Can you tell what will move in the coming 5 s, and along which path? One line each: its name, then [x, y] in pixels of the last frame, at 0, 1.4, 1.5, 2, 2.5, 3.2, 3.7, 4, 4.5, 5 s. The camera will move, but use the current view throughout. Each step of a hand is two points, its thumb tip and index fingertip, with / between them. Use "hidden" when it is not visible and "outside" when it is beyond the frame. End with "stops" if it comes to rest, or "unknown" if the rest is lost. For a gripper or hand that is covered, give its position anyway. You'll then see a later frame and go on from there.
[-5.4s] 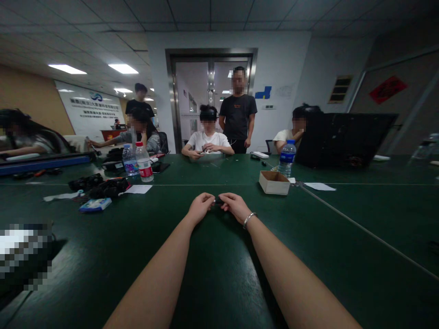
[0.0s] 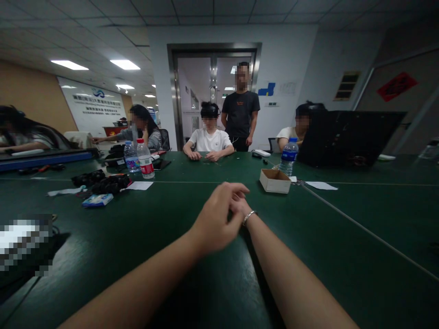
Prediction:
left hand: [238, 209]/[246, 194] [216, 199]/[217, 193] [217, 198]/[217, 193] [217, 198]/[215, 196] [217, 195]/[215, 197] [216, 196]/[215, 195] [215, 190]/[214, 203] [219, 198]/[217, 193] stops

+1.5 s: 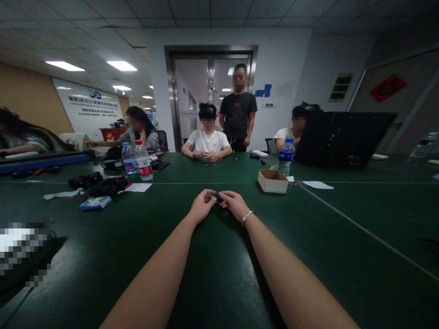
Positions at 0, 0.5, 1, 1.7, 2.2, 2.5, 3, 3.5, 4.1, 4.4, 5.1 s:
left hand: [216, 199]/[216, 194] [216, 198]/[214, 196] [216, 196]/[214, 198] [215, 197]/[215, 196] [214, 191]/[213, 203] [218, 199]/[216, 194] [217, 198]/[215, 196] [217, 199]/[215, 196] [218, 196]/[214, 199] [217, 194]/[213, 203] [215, 198]/[212, 192]

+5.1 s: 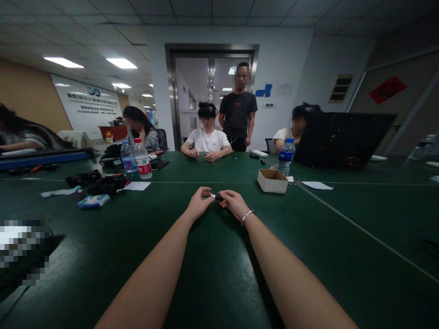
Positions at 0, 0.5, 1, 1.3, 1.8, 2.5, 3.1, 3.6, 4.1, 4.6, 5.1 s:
left hand: [214, 197]/[211, 191] [213, 199]/[212, 194] [212, 193]/[211, 191] [210, 191]/[212, 193] [212, 193]/[212, 191] [214, 196]/[214, 196] [213, 190]/[210, 202] [214, 196]/[214, 193] [212, 192]/[211, 196] [213, 194]/[212, 194] [213, 193]/[211, 198]
right hand: [219, 193]/[219, 194] [219, 194]/[219, 194] [218, 195]/[219, 195] [218, 195]/[218, 195] [219, 195]/[219, 194] [219, 195]/[219, 194] [218, 197]/[218, 194] [218, 196]/[219, 194] [213, 205]/[213, 196] stops

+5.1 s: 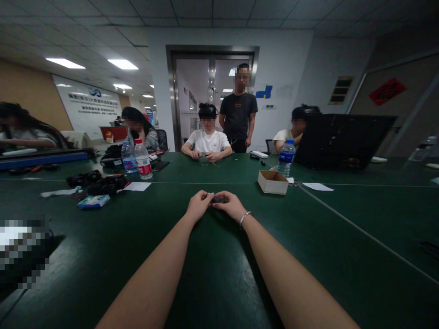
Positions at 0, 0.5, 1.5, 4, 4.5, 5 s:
small black USB drive: [217, 199] [217, 198] [218, 198] [248, 215] [219, 201] [219, 202]
left hand: [213, 194]/[211, 199] [213, 194]/[211, 188] [213, 195]/[213, 192] unknown
right hand: [213, 206]/[214, 198] [213, 203]/[216, 197] [214, 203]/[215, 196] [240, 219]/[239, 217] [213, 206]/[214, 201] [213, 207]/[214, 202]

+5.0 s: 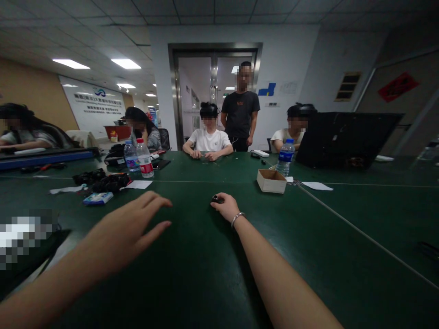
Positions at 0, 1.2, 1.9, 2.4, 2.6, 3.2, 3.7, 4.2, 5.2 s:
left hand: [169, 227]/[170, 209] [208, 195]/[207, 195] [207, 195]/[206, 196] [207, 194]/[206, 197] [207, 194]/[206, 197] [207, 193]/[206, 198] [207, 193]/[205, 200] [209, 196]/[207, 196] [210, 199]/[208, 195]

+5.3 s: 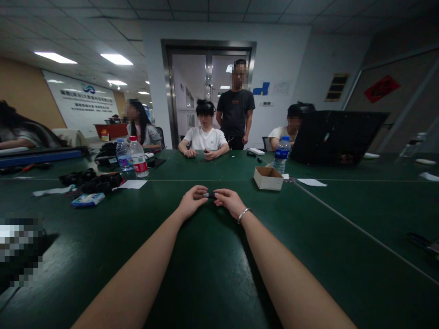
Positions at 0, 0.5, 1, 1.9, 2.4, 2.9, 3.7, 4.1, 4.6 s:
left hand: [209, 200]/[207, 190] [207, 196]/[206, 195] [206, 192]/[205, 199] [208, 201]/[207, 195] stops

